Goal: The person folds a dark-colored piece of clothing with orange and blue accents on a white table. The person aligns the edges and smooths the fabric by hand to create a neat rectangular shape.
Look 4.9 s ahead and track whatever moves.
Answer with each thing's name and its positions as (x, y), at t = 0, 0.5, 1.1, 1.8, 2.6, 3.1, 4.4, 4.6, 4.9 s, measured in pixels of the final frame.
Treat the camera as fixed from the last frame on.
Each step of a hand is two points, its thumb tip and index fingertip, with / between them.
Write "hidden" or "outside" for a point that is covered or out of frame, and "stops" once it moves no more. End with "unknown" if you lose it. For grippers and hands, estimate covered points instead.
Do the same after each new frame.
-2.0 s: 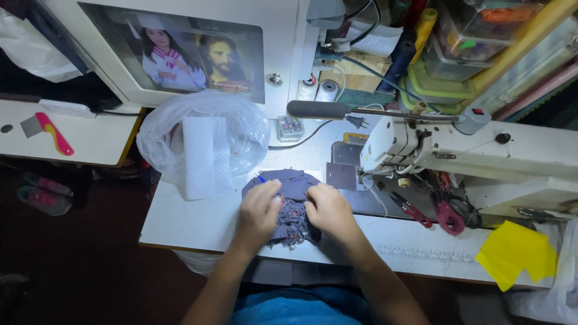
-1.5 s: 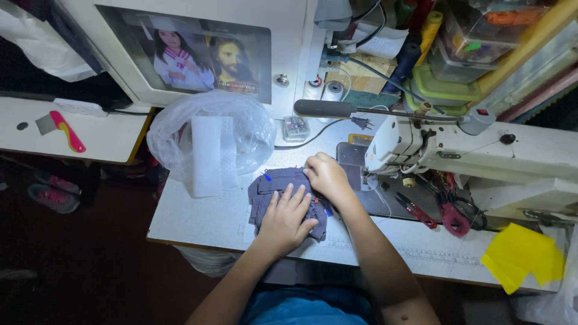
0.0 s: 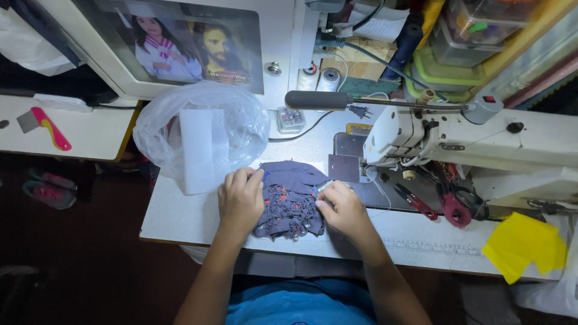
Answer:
left hand: (256, 186)/(263, 175) (295, 202)/(286, 177) (263, 165)/(266, 160) (261, 169)/(261, 170) (277, 175)/(279, 165) (275, 179)/(278, 173) (291, 171)/(295, 162) stops
right hand: (317, 203)/(319, 202) (304, 196)/(302, 175) (296, 174)/(295, 166) (295, 173)/(295, 176) (291, 164)/(291, 162) (288, 166)/(293, 166) (312, 171)/(312, 168) (314, 162)/(317, 163) (317, 163)/(317, 161)

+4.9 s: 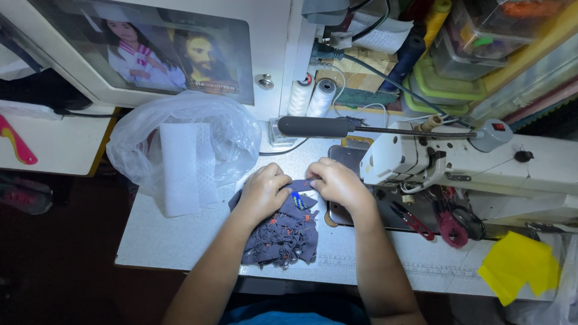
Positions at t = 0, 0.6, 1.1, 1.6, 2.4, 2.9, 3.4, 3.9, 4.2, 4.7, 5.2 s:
left hand: (288, 190)/(289, 185) (290, 189)/(290, 186) (296, 192)/(292, 180) (274, 171)/(278, 169) (270, 167)/(273, 164) (267, 166)/(271, 165) (278, 178)/(280, 173) (266, 169)/(274, 161) (248, 183)/(254, 172) (246, 191)/(249, 188) (232, 182)/(239, 177)
right hand: (312, 183)/(312, 181) (313, 185)/(315, 184) (309, 177)/(312, 177) (292, 172)/(291, 171) (287, 185)/(283, 183) (299, 181)/(298, 181) (306, 189)/(300, 186) (300, 181)/(296, 166) (300, 196)/(295, 182) (300, 188)/(295, 177) (300, 187)/(299, 181)

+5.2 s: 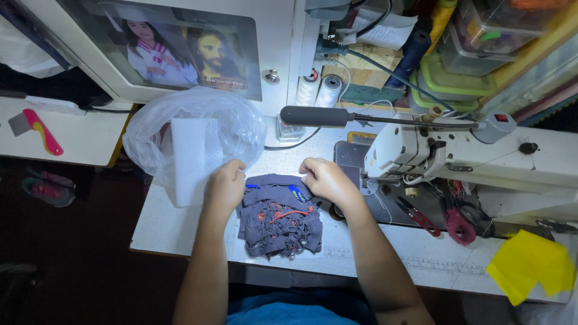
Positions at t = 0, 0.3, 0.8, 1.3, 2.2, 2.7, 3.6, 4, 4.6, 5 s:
left hand: (239, 173)/(245, 169) (243, 187)/(249, 175) (244, 185)/(248, 172) (247, 191)/(250, 178) (243, 187)/(246, 177) (248, 193)/(247, 179) (245, 197)/(242, 185) (254, 200)/(250, 189) (261, 201)/(259, 200) (262, 215)/(262, 214)
right hand: (305, 180)/(303, 174) (316, 179)/(307, 176) (310, 180)/(308, 177) (314, 182)/(309, 178) (315, 184)/(315, 186) (286, 198)/(276, 187) (274, 191)/(273, 183) stops

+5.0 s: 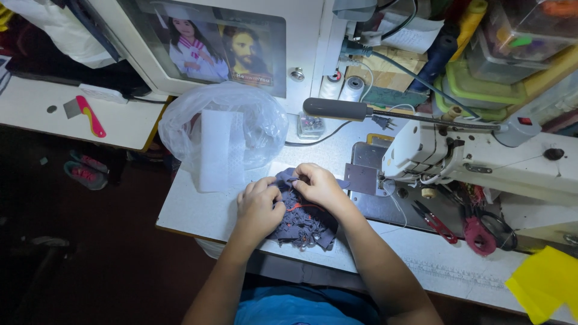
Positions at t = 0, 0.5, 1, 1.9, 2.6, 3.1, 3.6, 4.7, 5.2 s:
left hand: (279, 204)/(279, 204) (261, 192)/(264, 183) (264, 191)/(262, 178) (268, 201)/(267, 185) (280, 225)/(268, 213) (261, 205)/(262, 196) (262, 214)/(262, 206) (261, 218)/(258, 207) (258, 215)/(272, 207)
right hand: (295, 183)/(294, 178) (290, 197)/(284, 189) (276, 205)/(275, 195) (286, 188)/(284, 181) (286, 196)/(285, 195) (284, 196)/(278, 189) (279, 197)/(277, 196) (281, 185)/(273, 193) (285, 186)/(286, 181)

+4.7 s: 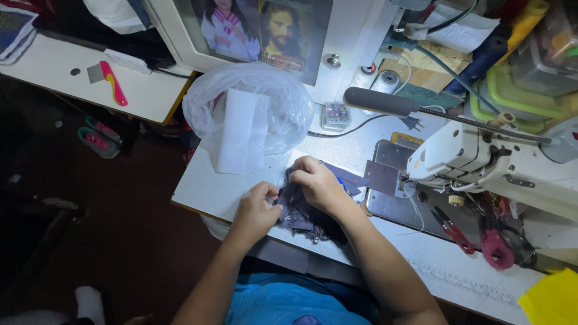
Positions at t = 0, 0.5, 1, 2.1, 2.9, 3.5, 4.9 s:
left hand: (278, 207)/(276, 194) (275, 203)/(290, 196) (280, 208)/(288, 192) (275, 206)/(285, 192) (279, 216)/(287, 194) stops
right hand: (301, 175)/(292, 182) (305, 177)/(307, 171) (308, 188)/(303, 194) (298, 214)/(301, 205) (284, 217)/(286, 214) (306, 211)/(311, 206) (326, 207)/(327, 207)

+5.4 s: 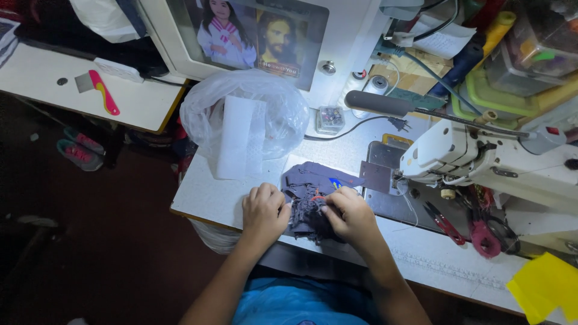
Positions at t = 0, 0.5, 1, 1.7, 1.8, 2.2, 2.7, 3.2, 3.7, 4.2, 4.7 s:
left hand: (287, 206)/(279, 211) (274, 199)/(279, 192) (288, 201)/(287, 189) (284, 200)/(291, 184) (281, 198)/(289, 181) (275, 211)/(274, 204) (291, 203)/(288, 206) (304, 195)/(308, 184) (329, 216)/(323, 186) (297, 186)/(300, 169) (336, 210)/(336, 187)
right hand: (324, 209)/(325, 205) (299, 198)/(303, 195) (305, 217)/(300, 211) (308, 217)/(299, 215) (313, 216)/(306, 214) (341, 206)/(339, 200) (312, 193)/(317, 195) (323, 201)/(324, 199) (345, 194)/(346, 191) (345, 184)/(345, 183) (353, 193)/(353, 193)

